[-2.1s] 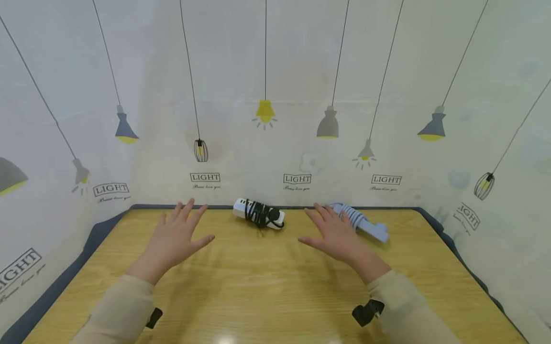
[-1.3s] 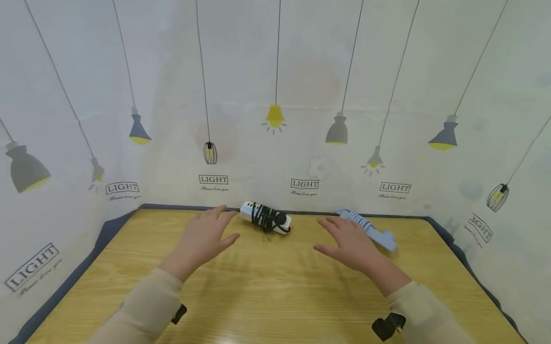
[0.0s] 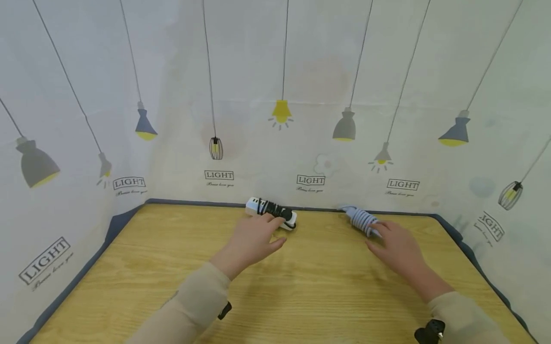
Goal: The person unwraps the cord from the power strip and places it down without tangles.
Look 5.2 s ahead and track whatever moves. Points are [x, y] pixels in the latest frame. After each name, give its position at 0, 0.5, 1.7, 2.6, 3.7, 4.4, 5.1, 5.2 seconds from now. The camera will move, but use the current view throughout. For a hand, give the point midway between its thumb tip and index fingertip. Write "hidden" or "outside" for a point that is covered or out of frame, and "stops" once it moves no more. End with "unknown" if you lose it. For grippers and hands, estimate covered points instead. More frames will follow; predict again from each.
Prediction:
light blue power strip with cord: [369, 225] [369, 225] [372, 226] [369, 228] [350, 235] [334, 237] [320, 242] [317, 242]
left hand: [286, 227] [298, 231] [314, 244] [319, 251] [318, 249] [318, 241] [315, 246] [313, 246]
right hand: [364, 232] [376, 233] [385, 234] [378, 240] [347, 243] [329, 239] [315, 240] [315, 240]

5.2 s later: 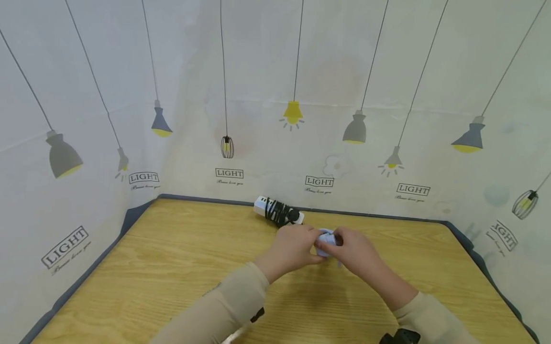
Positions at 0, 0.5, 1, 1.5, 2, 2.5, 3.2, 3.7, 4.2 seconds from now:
light blue power strip with cord: [325, 242] [316, 245] [306, 248] [299, 241] [294, 223] [294, 215] [297, 215] [296, 215] [291, 215]
left hand: [320, 247] [309, 245] [301, 247] [297, 234] [288, 224] [287, 217] [291, 218] [292, 218] [288, 218]
right hand: [322, 240] [315, 240] [302, 242] [292, 237] [283, 227] [285, 215] [284, 213] [286, 214] [281, 216]

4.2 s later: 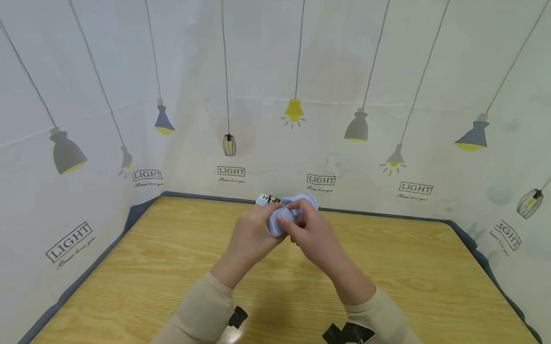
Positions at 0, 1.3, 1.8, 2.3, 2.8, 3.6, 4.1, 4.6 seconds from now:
light blue power strip with cord: [291, 212] [286, 211] [275, 203] [271, 196] [274, 194] [283, 208] [288, 213] [287, 214]
left hand: [288, 216] [278, 214] [268, 208] [263, 201] [266, 199] [273, 212] [279, 219] [275, 218]
right hand: [281, 214] [296, 207] [303, 214] [294, 235] [288, 244] [321, 206] [319, 208] [313, 210]

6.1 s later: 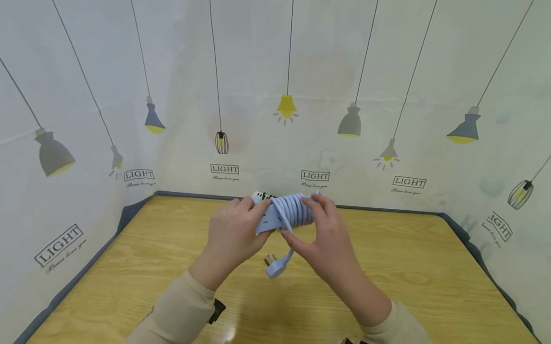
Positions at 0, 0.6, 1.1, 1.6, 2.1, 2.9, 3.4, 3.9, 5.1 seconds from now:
light blue power strip with cord: [278, 214] [277, 218] [280, 226] [283, 232] [288, 238] [292, 246] [291, 244] [289, 220] [288, 173]
left hand: [272, 213] [273, 214] [276, 225] [281, 229] [282, 235] [288, 242] [286, 241] [281, 220] [283, 177]
right hand: [293, 215] [291, 219] [290, 223] [296, 220] [301, 215] [311, 216] [316, 217] [309, 220] [298, 246]

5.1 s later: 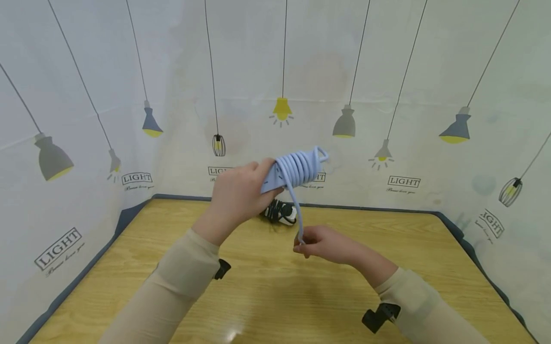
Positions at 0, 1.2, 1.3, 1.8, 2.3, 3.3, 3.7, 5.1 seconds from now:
light blue power strip with cord: [283, 174] [286, 189] [286, 194] [287, 211] [291, 222] [272, 207] [266, 203] [273, 199]
left hand: [278, 177] [280, 193] [281, 197] [279, 209] [284, 221] [266, 207] [259, 206] [266, 201]
right hand: [295, 245] [298, 195] [299, 195] [303, 196] [309, 191] [322, 201] [328, 208] [291, 227]

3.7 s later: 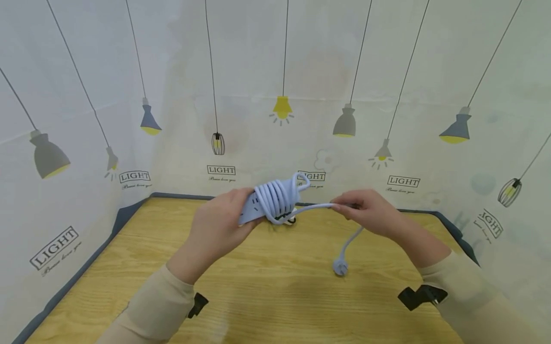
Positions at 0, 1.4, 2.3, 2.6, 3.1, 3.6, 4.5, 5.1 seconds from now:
light blue power strip with cord: [267, 203] [274, 198] [276, 196] [275, 202] [277, 218] [280, 229] [269, 213] [261, 214]
left hand: [260, 205] [267, 201] [268, 199] [267, 205] [271, 219] [273, 228] [264, 215] [255, 220]
right hand: [329, 208] [292, 227] [281, 209] [286, 207] [300, 198] [307, 192] [310, 212] [320, 216]

